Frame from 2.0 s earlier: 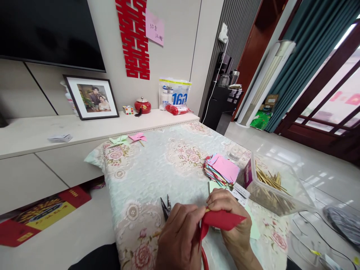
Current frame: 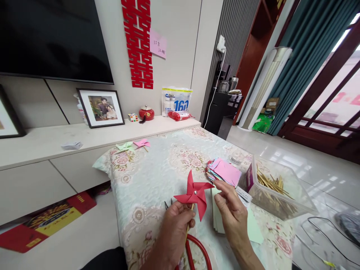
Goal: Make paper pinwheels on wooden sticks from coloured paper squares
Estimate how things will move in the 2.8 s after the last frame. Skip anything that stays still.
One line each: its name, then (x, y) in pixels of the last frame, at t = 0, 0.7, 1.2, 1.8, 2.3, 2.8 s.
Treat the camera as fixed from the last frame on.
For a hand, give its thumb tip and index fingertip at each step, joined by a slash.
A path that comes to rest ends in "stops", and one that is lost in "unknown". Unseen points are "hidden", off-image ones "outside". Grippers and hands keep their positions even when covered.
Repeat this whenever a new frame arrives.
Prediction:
red paper pinwheel on a stick: (195, 194) (200, 203) (209, 202) (187, 187) (172, 180) (169, 181)
left hand: (199, 213)/(197, 206) (200, 219)/(202, 210) (201, 218)/(206, 209) (194, 203)/(190, 198) (182, 194)/(176, 193) (178, 194)/(173, 194)
right hand: (216, 196)/(213, 185) (211, 199)/(205, 191) (207, 200)/(209, 203) (214, 199)/(210, 192) (181, 228)/(186, 236) (180, 221)/(183, 227)

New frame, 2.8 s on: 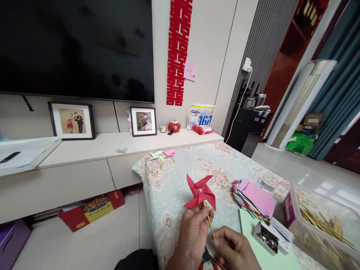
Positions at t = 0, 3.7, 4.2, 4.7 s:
red paper pinwheel on a stick: (200, 194) (178, 155) (181, 154) (182, 152)
right hand: (211, 238)/(212, 246) (188, 159)/(192, 159) stops

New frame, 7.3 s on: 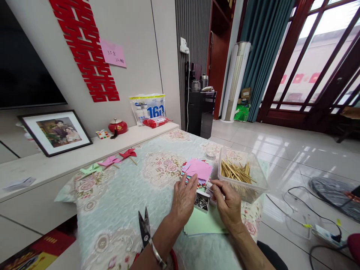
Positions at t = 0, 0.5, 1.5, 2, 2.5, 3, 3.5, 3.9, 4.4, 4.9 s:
pink paper square: (199, 169) (194, 164) (181, 230) (176, 236) (176, 230) (173, 227) (175, 229) (177, 224) (173, 242) (181, 260)
left hand: (191, 190)/(199, 179) (183, 186)/(192, 170) (146, 243)/(158, 226) (161, 257)/(161, 225) (169, 248)/(169, 228) (166, 246)/(169, 230) (167, 248)/(170, 231) (162, 242)/(171, 239) (168, 246)/(173, 246) (172, 257)/(172, 261)
right hand: (215, 186)/(211, 182) (213, 186)/(208, 183) (201, 223)/(193, 183) (185, 236)/(187, 188) (183, 234)/(180, 205) (178, 239)/(173, 224) (178, 236)/(177, 232) (177, 241)/(174, 230) (176, 246)/(177, 248) (179, 246)/(180, 248)

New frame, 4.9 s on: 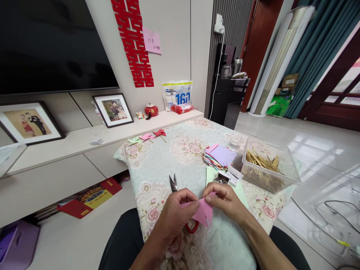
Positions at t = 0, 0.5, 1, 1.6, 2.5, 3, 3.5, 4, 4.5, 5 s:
pink paper square: (202, 211) (205, 213) (196, 205) (195, 199) (200, 196) (192, 189) (192, 189) (193, 192) (197, 201) (197, 205)
left hand: (199, 203)/(198, 206) (204, 206)/(198, 206) (195, 201)/(198, 203) (190, 205)/(190, 190) (194, 197)/(195, 198) (186, 190)/(185, 193) (186, 192)/(187, 193) (186, 192)/(188, 194) (191, 205)/(194, 209) (190, 204)/(197, 207)
right hand: (204, 198)/(204, 201) (202, 199)/(199, 185) (199, 200)/(199, 202) (202, 194)/(204, 199) (204, 190)/(205, 194) (203, 192)/(203, 182) (202, 194)/(197, 186) (203, 191)/(200, 185) (203, 194)/(200, 195) (201, 196)/(201, 200)

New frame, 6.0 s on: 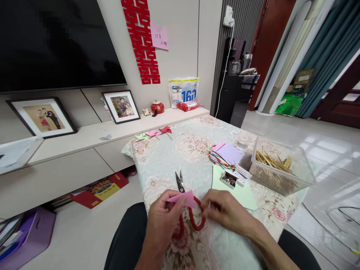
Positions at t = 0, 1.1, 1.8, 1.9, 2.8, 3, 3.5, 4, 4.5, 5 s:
pink paper square: (184, 200) (194, 214) (193, 216) (193, 216) (193, 219) (193, 219) (193, 219) (191, 219) (190, 218) (182, 249)
left hand: (188, 197)/(185, 201) (191, 214)/(194, 216) (198, 253)/(199, 228) (199, 253)/(199, 228) (196, 251)/(194, 226) (195, 252)/(192, 225) (191, 250)/(189, 226) (178, 252)/(177, 226) (172, 248)/(174, 226) (159, 238)/(175, 234)
right hand: (204, 212)/(203, 212) (199, 213)/(196, 218) (205, 237)/(195, 228) (206, 238)/(196, 228) (205, 233)/(198, 219) (204, 243)/(195, 225) (207, 246)/(200, 228) (199, 232)/(194, 228) (195, 233)/(197, 236) (201, 269)/(189, 256)

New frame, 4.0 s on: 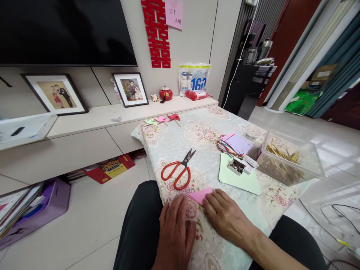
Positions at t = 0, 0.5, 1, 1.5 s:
pink paper square: (200, 196) (199, 196) (196, 216) (185, 219)
left hand: (188, 220)/(188, 200) (183, 216)/(185, 200) (175, 205)/(186, 205) (189, 228)/(192, 211)
right hand: (208, 207)/(202, 204) (203, 207)/(205, 210) (214, 231)/(201, 221) (203, 186)/(198, 186)

